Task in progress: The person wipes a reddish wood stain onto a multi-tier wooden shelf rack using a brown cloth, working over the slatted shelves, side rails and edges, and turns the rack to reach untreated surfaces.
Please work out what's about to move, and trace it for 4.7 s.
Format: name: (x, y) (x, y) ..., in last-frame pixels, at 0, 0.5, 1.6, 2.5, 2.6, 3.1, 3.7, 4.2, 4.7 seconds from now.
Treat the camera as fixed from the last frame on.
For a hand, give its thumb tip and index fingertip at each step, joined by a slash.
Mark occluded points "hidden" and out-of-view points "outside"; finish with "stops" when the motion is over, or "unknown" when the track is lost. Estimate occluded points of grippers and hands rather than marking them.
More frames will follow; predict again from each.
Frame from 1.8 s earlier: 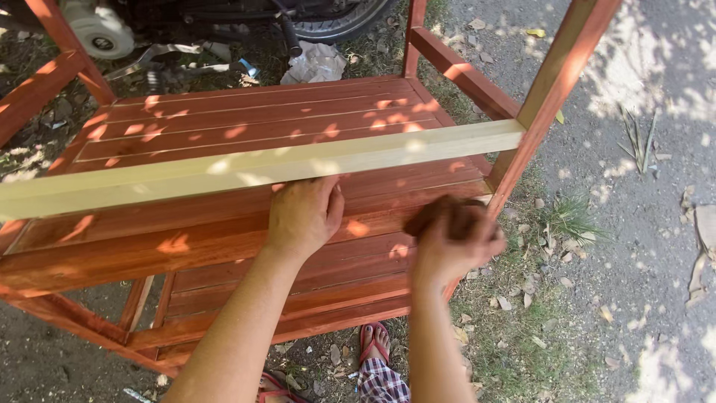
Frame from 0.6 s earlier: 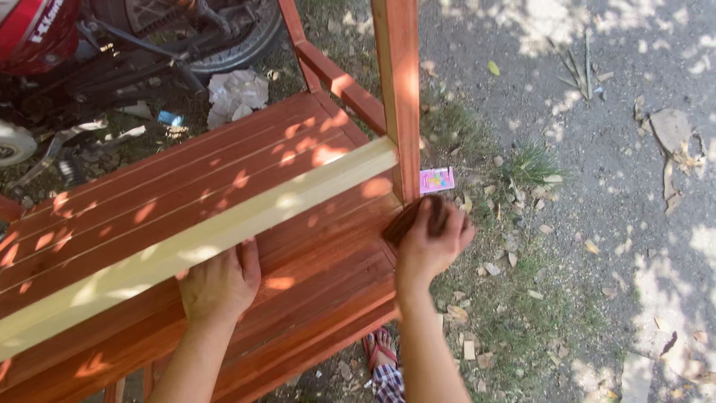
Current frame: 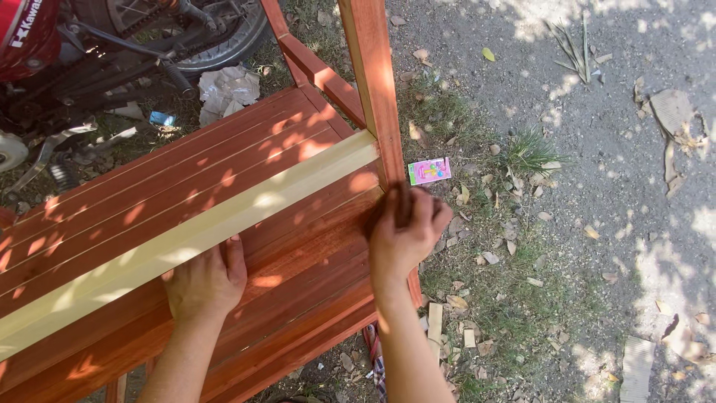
brown cloth: (392, 206) (387, 216) (417, 246) (432, 224) (440, 211) (440, 204) (469, 190) (447, 205) (439, 227)
left hand: (231, 234)/(206, 204) (233, 232)/(205, 202) (234, 214)/(207, 183) (406, 184)/(393, 174) (414, 171)/(393, 157) (409, 159)/(387, 136) (438, 164)/(416, 124) (412, 187)/(392, 158) (408, 183)/(402, 163)
right hand: (395, 194)/(405, 195) (394, 203)/(410, 199) (422, 228)/(426, 220) (452, 204)/(429, 188) (445, 196)/(429, 173) (438, 191)/(424, 166) (477, 197)/(463, 163) (452, 198)/(441, 168) (432, 208)/(421, 186)

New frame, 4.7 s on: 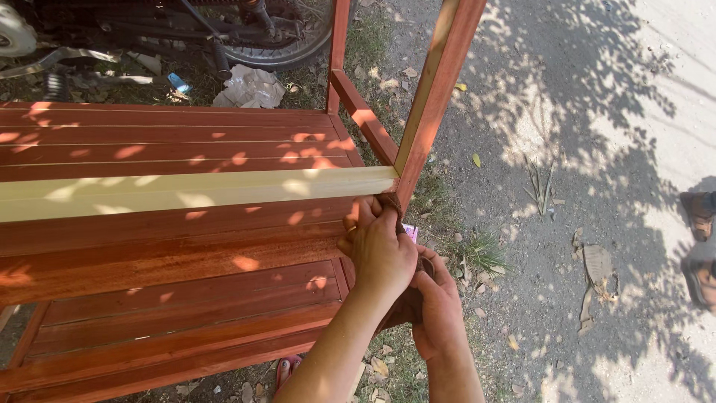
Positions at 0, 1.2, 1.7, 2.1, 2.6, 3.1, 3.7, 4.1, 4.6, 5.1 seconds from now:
brown cloth: (411, 289) (378, 311) (394, 297) (388, 283) (436, 213) (85, 194) (354, 208) (414, 182) (395, 165) (373, 159)
left hand: (399, 241)/(398, 223) (376, 262)/(374, 250) (379, 247)/(373, 219) (357, 276)/(374, 246) (369, 258)/(382, 215) outside (60, 165)/(73, 132) (147, 182)/(136, 162) (151, 185)/(126, 180) (46, 208)/(21, 149)
right hand: (412, 270)/(408, 248) (374, 302)/(377, 276) (390, 294)/(395, 264) (400, 280)/(393, 264) (427, 214)/(467, 188) (81, 216)/(104, 192) (328, 205)/(371, 219) (402, 180)/(422, 183) (368, 175)/(385, 179) (343, 166)/(357, 167)

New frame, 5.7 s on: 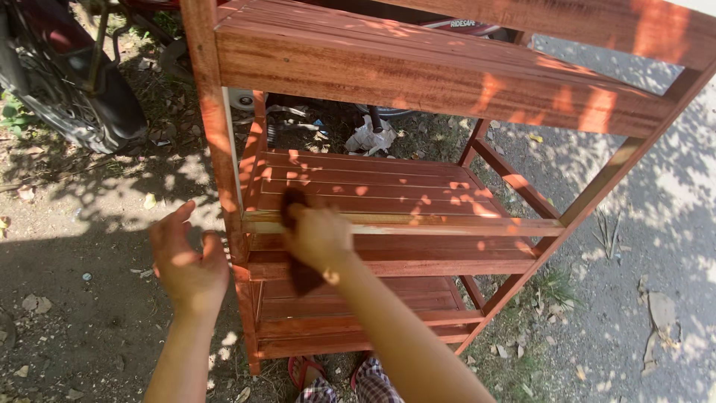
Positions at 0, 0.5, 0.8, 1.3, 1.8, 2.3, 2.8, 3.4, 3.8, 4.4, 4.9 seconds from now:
brown cloth: (298, 237) (344, 208) (262, 209) (266, 206) (321, 209) (279, 201) (476, 221) (517, 253) (536, 270) (555, 274) (590, 257)
left hand: (203, 240)/(191, 211) (231, 219)/(233, 193) (241, 215)/(235, 191) (245, 214)/(246, 192) (243, 235)/(237, 204) (254, 272)/(249, 230) (364, 253)/(364, 215) (416, 264)/(423, 234) (467, 281)/(479, 256) (531, 240)/(519, 242) (601, 230)/(592, 226)
right hand: (287, 240)/(297, 223) (331, 220)/(340, 208) (258, 232)/(260, 214) (270, 239)/(272, 211) (319, 236)/(321, 209) (273, 230)/(280, 213) (477, 245)/(464, 215) (520, 231)/(523, 224) (528, 257)/(535, 244) (591, 265)/(570, 250) (630, 259)/(605, 244)

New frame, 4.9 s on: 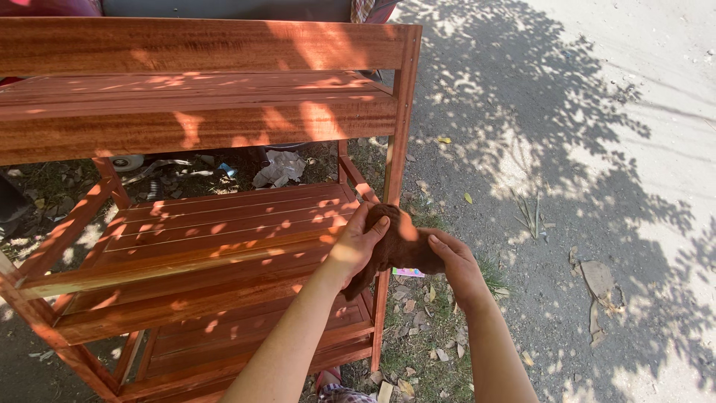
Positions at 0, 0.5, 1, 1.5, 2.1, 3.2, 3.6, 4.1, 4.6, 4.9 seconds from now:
brown cloth: (397, 244) (391, 262) (404, 271) (379, 267) (391, 270) (336, 298) (403, 251) (398, 222) (396, 223) (389, 269)
left hand: (389, 217)/(391, 215) (384, 227)/(389, 226) (344, 243)/(345, 232) (345, 260)/(344, 250) (329, 257)/(330, 252) (317, 270)/(317, 254) (397, 260)/(397, 238) (382, 201)/(386, 183) (381, 203)/(384, 186) (379, 246)/(387, 242)
right hand: (431, 238)/(420, 229) (409, 269)/(401, 255) (395, 263)/(397, 247) (371, 228)/(371, 211) (379, 244)/(385, 234) (338, 285)/(336, 270) (403, 197)/(401, 191) (379, 165)/(390, 155) (379, 167)/(389, 162) (379, 221)/(370, 206)

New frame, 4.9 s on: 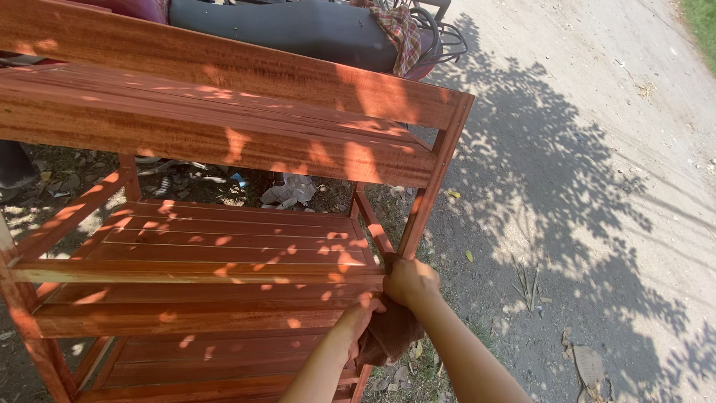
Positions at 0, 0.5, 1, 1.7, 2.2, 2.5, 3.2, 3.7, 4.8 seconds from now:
brown cloth: (392, 325) (396, 329) (395, 335) (406, 272) (397, 307) (395, 327) (375, 338) (313, 326) (12, 315)
left hand: (386, 298)/(394, 295) (390, 311)/(390, 301) (392, 313)/(396, 306) (398, 264)/(405, 249) (387, 287)/(393, 287) (385, 316)/(391, 312) (353, 345)/(362, 337) (293, 330)/(299, 317) outside
right hand: (392, 272)/(384, 254) (394, 272)/(386, 260) (391, 280)/(392, 268) (416, 219)/(422, 210) (401, 253)/(400, 240) (397, 276)/(399, 268) (389, 305)/(393, 301) (324, 281)/(342, 274) (35, 249)/(66, 248)

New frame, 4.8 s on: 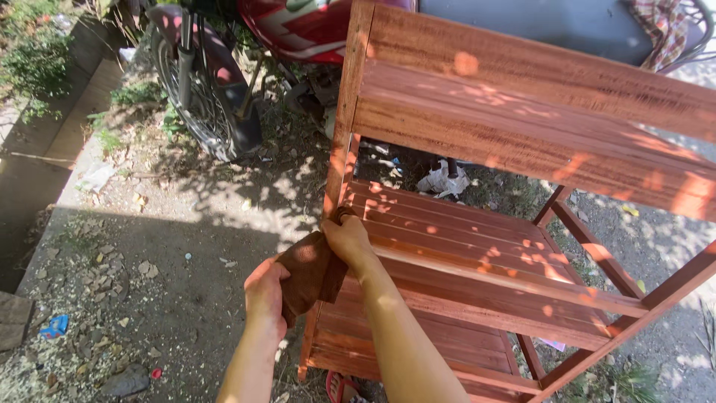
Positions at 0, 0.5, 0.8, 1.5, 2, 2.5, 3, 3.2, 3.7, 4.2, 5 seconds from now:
brown cloth: (311, 271) (327, 260) (327, 230) (338, 220) (345, 230) (337, 214) (338, 228) (336, 269) (360, 335) (312, 259) (321, 268)
left hand: (287, 271)/(295, 254) (307, 252)/(309, 241) (310, 239)/(306, 220) (322, 239)/(316, 216) (332, 240)/(332, 222) (318, 231)/(318, 208) (322, 245)/(323, 224) (318, 277)/(321, 263) (337, 321)/(344, 317) (295, 272)/(289, 264) (312, 280)/(305, 275)
right hand: (325, 221)/(334, 222) (336, 212)/(334, 214) (338, 177)/(338, 179) (344, 163)/(343, 162) (345, 181)/(351, 172) (359, 158)/(358, 164) (344, 177)/(358, 172) (334, 223)/(346, 216) (351, 297)/(358, 287) (321, 240)/(348, 237) (343, 251)/(348, 250)

